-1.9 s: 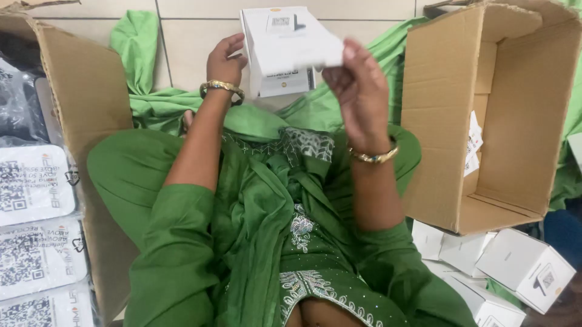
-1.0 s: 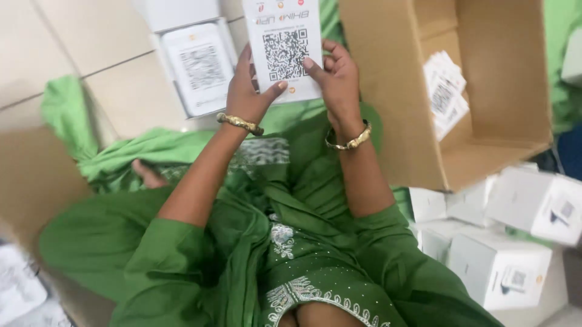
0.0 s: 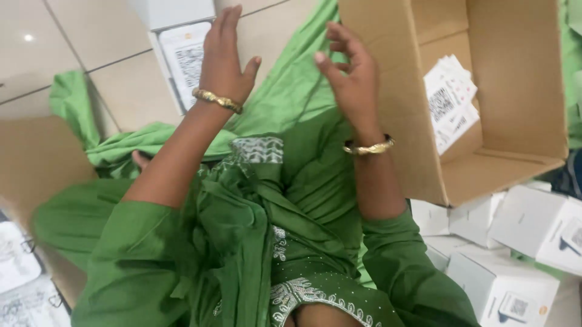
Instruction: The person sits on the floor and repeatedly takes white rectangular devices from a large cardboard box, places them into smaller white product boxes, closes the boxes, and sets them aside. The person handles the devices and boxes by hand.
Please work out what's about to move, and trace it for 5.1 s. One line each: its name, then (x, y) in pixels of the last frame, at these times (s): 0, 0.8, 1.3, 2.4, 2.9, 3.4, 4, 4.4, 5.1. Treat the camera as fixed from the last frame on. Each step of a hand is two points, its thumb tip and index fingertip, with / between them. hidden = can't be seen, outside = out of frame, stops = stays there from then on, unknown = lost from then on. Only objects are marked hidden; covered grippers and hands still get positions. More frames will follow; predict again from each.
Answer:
white JioVoiceBox product box: (186, 59) (211, 63) (174, 56) (174, 56) (174, 56) (174, 56) (165, 72) (177, 63) (187, 87)
white QR code device: (189, 65) (215, 69) (157, 81) outside stops
left hand: (259, 59)/(234, 7) (222, 116)/(174, 64) (148, 78)/(87, 11) outside outside (131, 37)/(107, 32) (112, 66)/(78, 2) (175, 102)/(116, 45) (197, 118)/(161, 87)
right hand: (317, 57)/(332, 24) (196, 26)/(232, 29) (118, 16)/(120, 16) outside outside (207, 2)/(221, 10) outside (188, 56)/(166, 4) (206, 91)/(200, 59)

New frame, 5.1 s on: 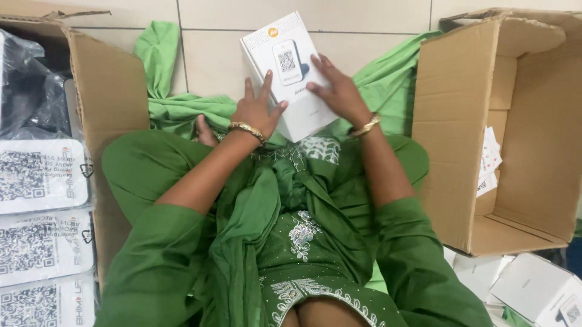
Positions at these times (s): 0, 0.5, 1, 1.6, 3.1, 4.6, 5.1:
white JioVoiceBox product box: (289, 74) (281, 74) (284, 80) (279, 68) (508, 307) hidden hidden
white JioVoiceBox product box: hidden hidden hidden hidden hidden (367, 40) (331, 74)
left hand: (291, 104)/(270, 66) (285, 117)/(269, 120) (283, 126)/(269, 111) (280, 120)/(257, 91) (453, 274)/(518, 299) (311, 98)/(302, 79) (298, 92)/(269, 74)
right hand: (309, 83)/(313, 54) (305, 104)/(304, 96) (306, 126)/(307, 83) (303, 122)/(309, 71) (479, 325)/outside (369, 86)/(391, 67) (360, 75)/(377, 68)

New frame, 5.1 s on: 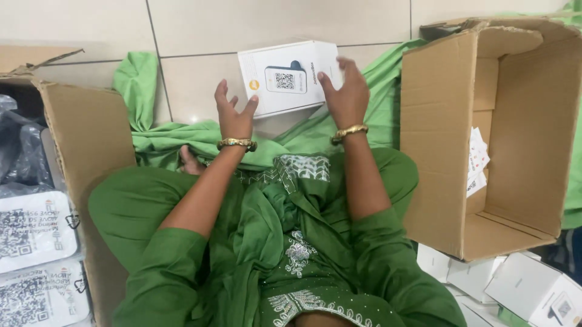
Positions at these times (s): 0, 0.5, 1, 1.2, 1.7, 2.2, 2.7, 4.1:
white JioVoiceBox product box: (287, 79) (269, 89) (262, 83) (256, 76) (247, 79) (254, 71) (262, 95) (262, 95)
QR code paper card: hidden hidden hidden (258, 77) (258, 77) (258, 77) (270, 88) (488, 214)
left hand: (258, 99)/(227, 82) (267, 112)/(246, 106) (251, 95)/(241, 114) (228, 79)/(239, 104) (221, 72)/(208, 36) (235, 43)/(216, 20) (269, 102)/(221, 60) (304, 123)/(300, 89)
right hand: (318, 77)/(336, 69) (285, 98)/(304, 85) (300, 151)/(301, 101) (310, 110)/(308, 100) (355, 15)/(352, 18) unknown

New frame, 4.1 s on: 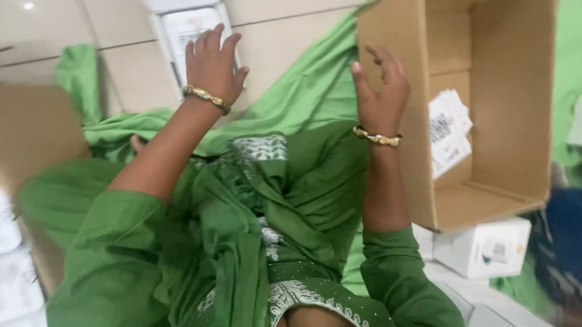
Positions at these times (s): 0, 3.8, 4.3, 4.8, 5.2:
white JioVoiceBox product box: (193, 44) (204, 67) (195, 57) (202, 72) (218, 80)
right hand: (361, 70)/(377, 52) outside (243, 76)/(238, 18) (245, 73)/(231, 30) (268, 75)/(235, 48)

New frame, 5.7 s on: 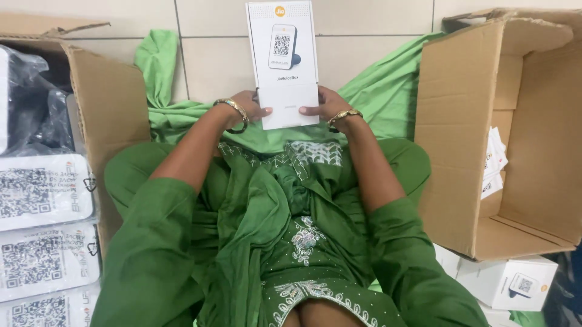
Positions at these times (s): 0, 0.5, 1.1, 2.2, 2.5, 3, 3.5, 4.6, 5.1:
white JioVoiceBox product box: (284, 64) (286, 56) (452, 127) (546, 287) outside hidden hidden hidden hidden
left hand: (273, 110)/(266, 102) (267, 106)/(256, 47) (387, 147)/(428, 125) (409, 180)/(431, 165) (322, 110)/(327, 91) (205, 84)/(184, 54) (67, 128)/outside (119, 150)/(54, 121) (91, 168)/(20, 145)
right hand: (300, 111)/(302, 92) (302, 103)/(321, 45) (429, 183)/(516, 168) (520, 276)/(563, 284) (542, 259)/outside (433, 138)/(454, 117) (217, 159)/(210, 144) (269, 133)/(267, 118) (151, 154)/(137, 137)

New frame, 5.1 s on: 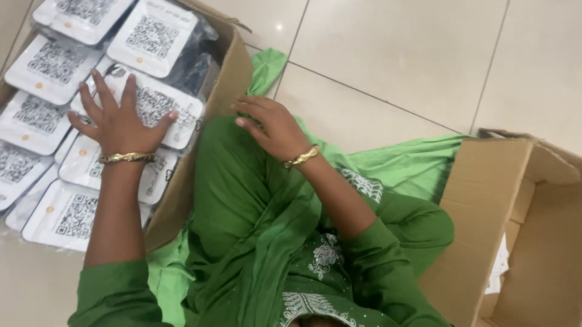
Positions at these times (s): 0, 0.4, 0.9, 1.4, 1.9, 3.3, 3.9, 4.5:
white JioVoiceBox product box: hidden hidden (387, 114) (383, 119) (382, 123) (410, 136) (410, 136) (377, 122)
QR code paper card: hidden hidden hidden hidden hidden (498, 227) (516, 257) (516, 257)
white QR code device: hidden hidden hidden hidden hidden (408, 137) (408, 137) (370, 125)
left hand: (178, 118)/(136, 78) (278, 100)/(259, 70) (353, 113)/(340, 90) (349, 133)/(334, 114) (363, 135)/(337, 151) (486, 235)/(503, 202) (405, 168)/(418, 153) (344, 151)/(348, 112)
right hand: (239, 125)/(234, 108) (292, 122)/(292, 108) (392, 128)/(421, 104) (373, 141)/(382, 145) (363, 177)/(380, 145) (518, 259)/(549, 260) (489, 231)/(499, 223) (382, 105)/(394, 112)

